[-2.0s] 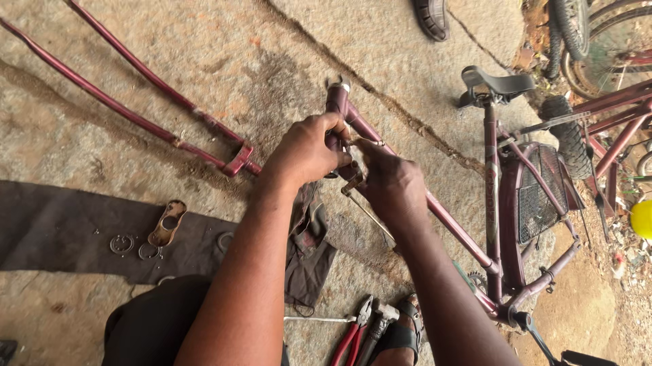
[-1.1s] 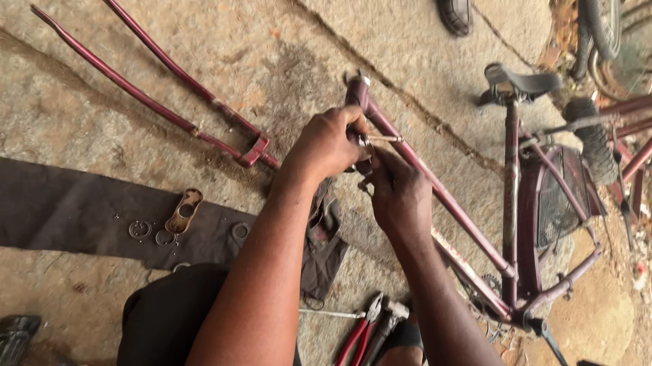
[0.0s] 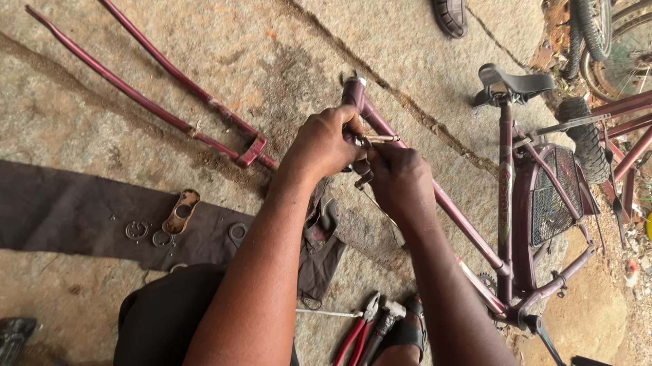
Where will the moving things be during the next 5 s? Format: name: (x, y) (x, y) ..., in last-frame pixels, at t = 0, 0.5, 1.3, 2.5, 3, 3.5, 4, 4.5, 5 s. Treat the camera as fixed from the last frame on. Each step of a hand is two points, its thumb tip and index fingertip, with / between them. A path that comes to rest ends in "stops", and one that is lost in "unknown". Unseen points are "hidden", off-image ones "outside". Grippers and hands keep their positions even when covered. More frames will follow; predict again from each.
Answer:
green-handled screwdriver: hidden hidden hidden (468, 247) (478, 242) (475, 235) hidden hidden hidden
left hand: (367, 156)/(357, 133) (366, 156)/(356, 133) (365, 154)/(355, 131) (361, 156)/(352, 124) (359, 156)/(351, 133) (367, 153)/(357, 134) (366, 152)/(356, 131) (359, 154)/(351, 121) (363, 153)/(354, 129)
right hand: (372, 154)/(369, 155) (370, 151)/(365, 155) (366, 152)/(360, 155) (367, 146)/(366, 152) (369, 144)/(370, 153) (366, 145)/(362, 149) (369, 149)/(365, 159) (368, 139)/(367, 143) (385, 139)/(379, 146)

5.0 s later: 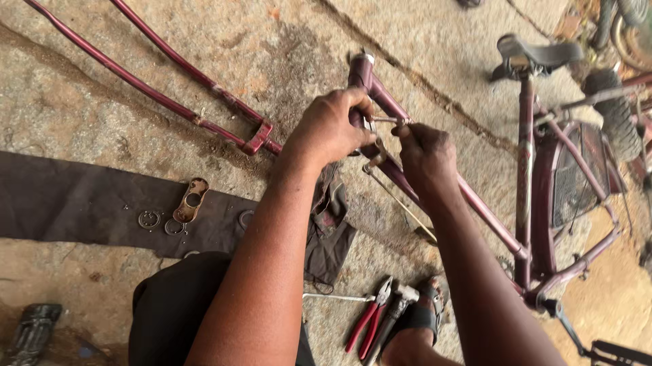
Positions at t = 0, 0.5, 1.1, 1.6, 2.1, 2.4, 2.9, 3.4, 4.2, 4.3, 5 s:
green-handled screwdriver: hidden hidden hidden hidden hidden hidden hidden (459, 246) (454, 220) (452, 211) hidden
short metal brake linkage rod: (387, 120) (393, 115) (402, 115) (400, 111) (401, 113) (403, 108) (376, 102) (370, 109) (374, 103) (383, 103) (392, 122)
left hand: (375, 144)/(365, 119) (371, 141)/(365, 117) (371, 127)/(363, 120) (373, 121)/(364, 120) (376, 120)/(365, 115) (373, 122)/(365, 114) (343, 57)/(344, 75) (327, 68)/(329, 61) (343, 70)/(335, 70) (345, 74)/(339, 72) (366, 131)/(379, 96)
right hand: (397, 129)/(391, 136) (385, 139)/(385, 128) (397, 138)/(394, 135) (389, 132)/(385, 119) (392, 133)/(389, 125) (394, 129)/(393, 123) (396, 136)/(398, 121) (395, 145)/(394, 131) (378, 143)/(373, 141) (376, 133)/(372, 131) (393, 184)/(389, 164)

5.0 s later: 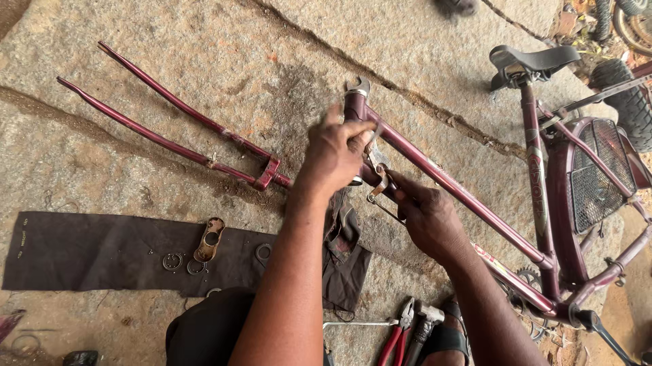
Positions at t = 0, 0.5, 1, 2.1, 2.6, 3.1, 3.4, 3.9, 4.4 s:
dirty crumpled rag: (341, 226) (341, 226) (341, 226) (341, 226) (333, 201) outside outside outside (649, 284)
short metal brake linkage rod: (374, 137) (429, 99) stops
left hand: (363, 145)/(370, 112) (355, 121)/(336, 128) (331, 103)/(317, 130) (363, 125)/(323, 110) (327, 233)/(311, 199) (648, 296)/(635, 246) (576, 288)/(597, 294) (595, 290)/(602, 300) (327, 173)/(313, 151)
right hand: (394, 191)/(390, 173) (356, 300)/(357, 297) (595, 326)/(580, 294) (612, 351)/(591, 296) outside/(551, 336) (573, 314)/(556, 273) (565, 311)/(562, 298) (569, 283)/(553, 265) (564, 272)/(551, 259)

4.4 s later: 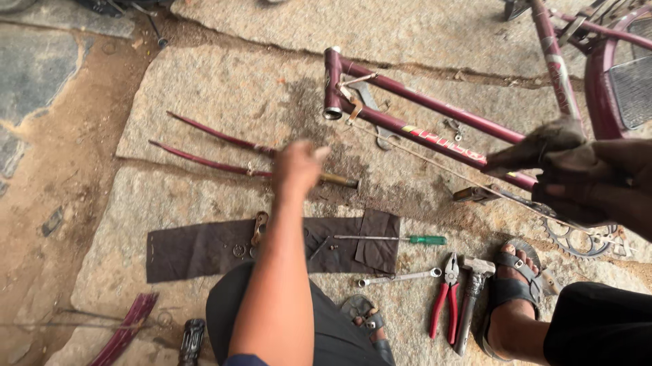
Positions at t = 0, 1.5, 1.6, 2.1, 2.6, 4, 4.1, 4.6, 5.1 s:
green-handled screwdriver: (392, 239) (392, 239) (392, 239) (394, 234) (410, 232) (459, 247) (458, 253) (488, 249) (502, 253)
dirty crumpled rag: (545, 158) (445, 269) (441, 259) (402, 273) stops
rusty metal fork crown cover: (260, 228) (278, 100) (264, 100) (306, 142) (318, 123) (356, 134) (353, 133) (380, 133) (386, 142)
left hand: (317, 155)/(309, 143) (253, 68)/(272, 65) (241, 69)/(270, 67) (298, 116)/(314, 110) (312, 84)/(338, 91) (356, 91)/(391, 100) (353, 92)/(387, 101) (373, 107)/(403, 111) (395, 104)/(421, 110)
right hand: (550, 184)/(538, 175) (500, 281)/(499, 286) (488, 278)/(490, 282) (426, 241)/(422, 233) (434, 214)/(441, 208) (394, 188)/(396, 168) (393, 188)/(394, 167) (400, 175)/(400, 160) (407, 180)/(409, 168)

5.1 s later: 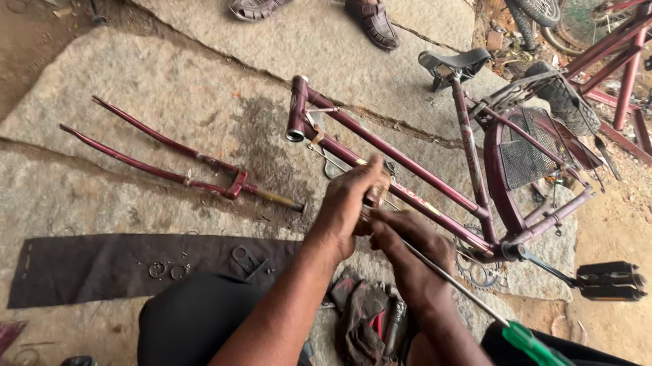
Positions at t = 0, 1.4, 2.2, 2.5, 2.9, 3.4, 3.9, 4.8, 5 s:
green-handled screwdriver: (471, 297) (480, 305) (488, 301) (485, 300) (482, 298) (478, 298) (497, 294) stops
rusty metal fork crown cover: (374, 193) (361, 211) (360, 209) (363, 214) (363, 212) (356, 201) (360, 212) (361, 214) (364, 210)
left hand: (370, 158)/(382, 166) (375, 169)/(385, 186) (375, 170)/(383, 190) (377, 170)/(385, 196) (373, 167)/(383, 190) (361, 156)/(377, 169) (370, 167)/(380, 192) (372, 171)/(384, 192) (373, 166)/(380, 184)
right hand: (379, 228)/(374, 216) (380, 236)/(376, 224) (377, 240)/(371, 229) (382, 236)/(377, 224) (378, 240)/(373, 230) (375, 242)/(369, 231) (397, 231)/(391, 218) (390, 228)/(389, 218) (392, 228)/(393, 216)

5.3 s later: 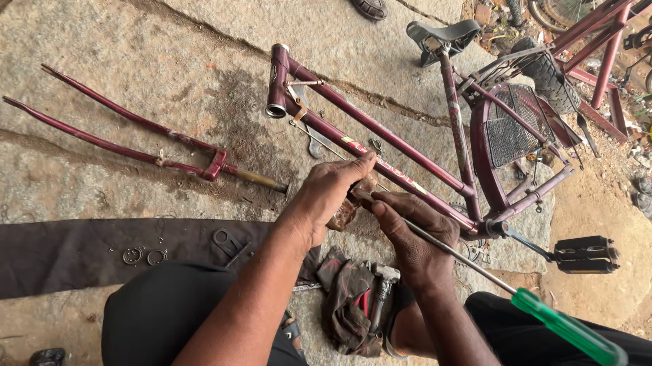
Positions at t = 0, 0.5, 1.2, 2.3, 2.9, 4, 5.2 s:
left hand: (367, 159)/(374, 182) (367, 160)/(370, 178) (363, 151)/(366, 170) (371, 157)/(374, 184) (370, 164)/(366, 197) (369, 160)/(376, 179) (359, 150)/(366, 165)
right hand: (378, 213)/(380, 199) (380, 213)/(381, 198) (378, 214)/(379, 201) (385, 208)/(387, 193) (393, 202)/(395, 189) (391, 206)/(392, 191) (390, 204)/(391, 196)

